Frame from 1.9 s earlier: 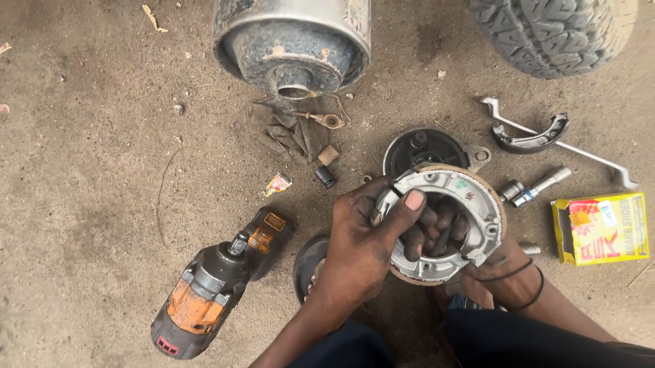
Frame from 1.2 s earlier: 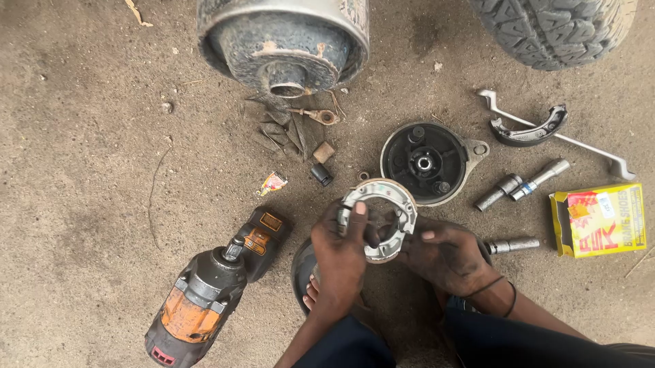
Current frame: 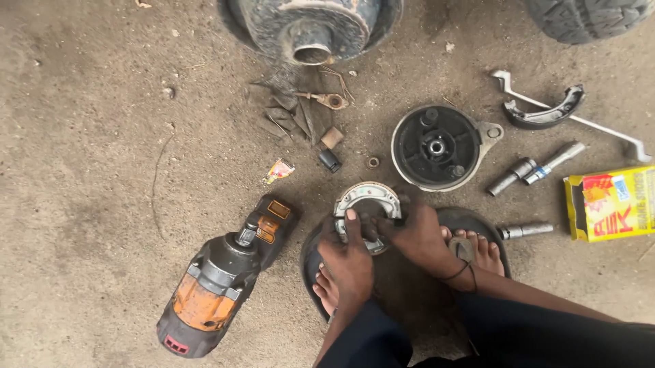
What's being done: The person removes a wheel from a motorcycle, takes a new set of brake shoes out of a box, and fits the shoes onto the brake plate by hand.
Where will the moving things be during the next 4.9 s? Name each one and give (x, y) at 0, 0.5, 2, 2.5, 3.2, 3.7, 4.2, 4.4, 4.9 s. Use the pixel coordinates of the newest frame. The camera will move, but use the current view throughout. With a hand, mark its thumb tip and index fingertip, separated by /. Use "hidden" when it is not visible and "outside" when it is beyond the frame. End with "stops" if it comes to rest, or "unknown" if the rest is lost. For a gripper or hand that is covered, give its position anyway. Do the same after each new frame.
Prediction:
pair of silver brake shoes with springs: (367, 217) (352, 218) (321, 186) (327, 189) (335, 182) (339, 188) (359, 198) (363, 198) (372, 209)
left hand: (349, 210)/(351, 210) (332, 210)/(342, 210) (302, 183)/(312, 185) (309, 182)/(322, 189) (322, 178)/(329, 181) (318, 171)/(327, 176) (343, 178)/(351, 179) (349, 179)/(354, 177) (365, 187)/(370, 190)
right hand: (374, 219)/(393, 188) (395, 211)/(396, 199) (362, 191)/(368, 180) (360, 187)/(373, 188) (365, 190)/(367, 184) (385, 208)/(358, 204) (414, 207)/(376, 208) (427, 197)/(391, 214) (417, 217)/(407, 222)

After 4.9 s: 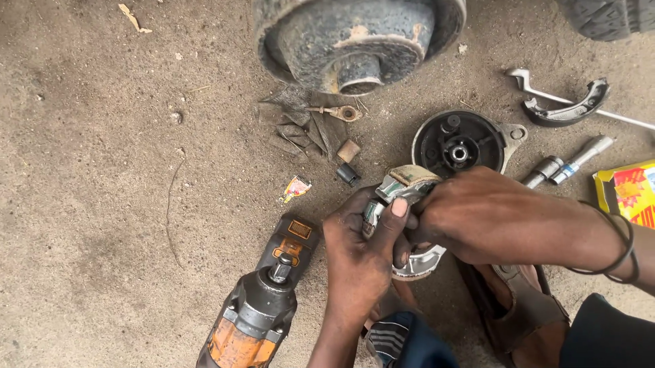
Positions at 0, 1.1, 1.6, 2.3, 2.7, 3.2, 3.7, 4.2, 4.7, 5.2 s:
pair of silver brake shoes with springs: (407, 222) (411, 227) (411, 229) (425, 226) (424, 225) (424, 240) (416, 245) (415, 246) (439, 257) (457, 275)
left hand: (405, 203)/(408, 204) (409, 213)/(412, 207) (404, 209)/(410, 214) (418, 202)/(423, 213) (405, 195)/(410, 212) (406, 212)/(416, 221) (388, 217)/(397, 233) (391, 221)/(402, 235) (422, 244)/(428, 243) (456, 272)/(455, 265)
right hand: (451, 226)/(442, 232) (462, 225)/(442, 233) (454, 246)/(415, 226) (453, 249)/(433, 236) (468, 250)/(430, 240) (477, 268)/(452, 258) (508, 224)/(492, 197) (460, 258)/(439, 216) (486, 286)/(477, 265) (491, 306)/(450, 245)

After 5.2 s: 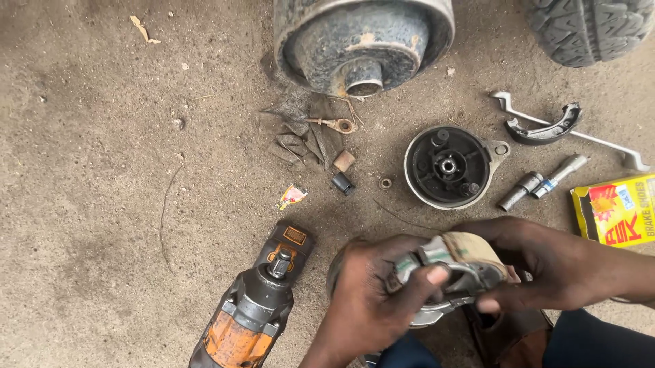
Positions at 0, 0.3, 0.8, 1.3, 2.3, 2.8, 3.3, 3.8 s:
pair of silver brake shoes with springs: (448, 276) (482, 271) (503, 269) (495, 210) (514, 218) (569, 219) (460, 171) (452, 161)
left hand: (447, 270)/(446, 264) (488, 272)/(484, 255) (524, 269)/(501, 220) (500, 201)/(488, 181) (495, 196)/(505, 207) (487, 195)/(527, 224) (416, 149)/(433, 167) (429, 134)/(439, 157)
right hand: (481, 307)/(442, 250) (502, 282)/(463, 224) (502, 268)/(487, 220) (497, 185)/(487, 169) (511, 187)/(498, 184) (610, 214)/(552, 182) (467, 131)/(458, 134) (454, 129)/(453, 121)

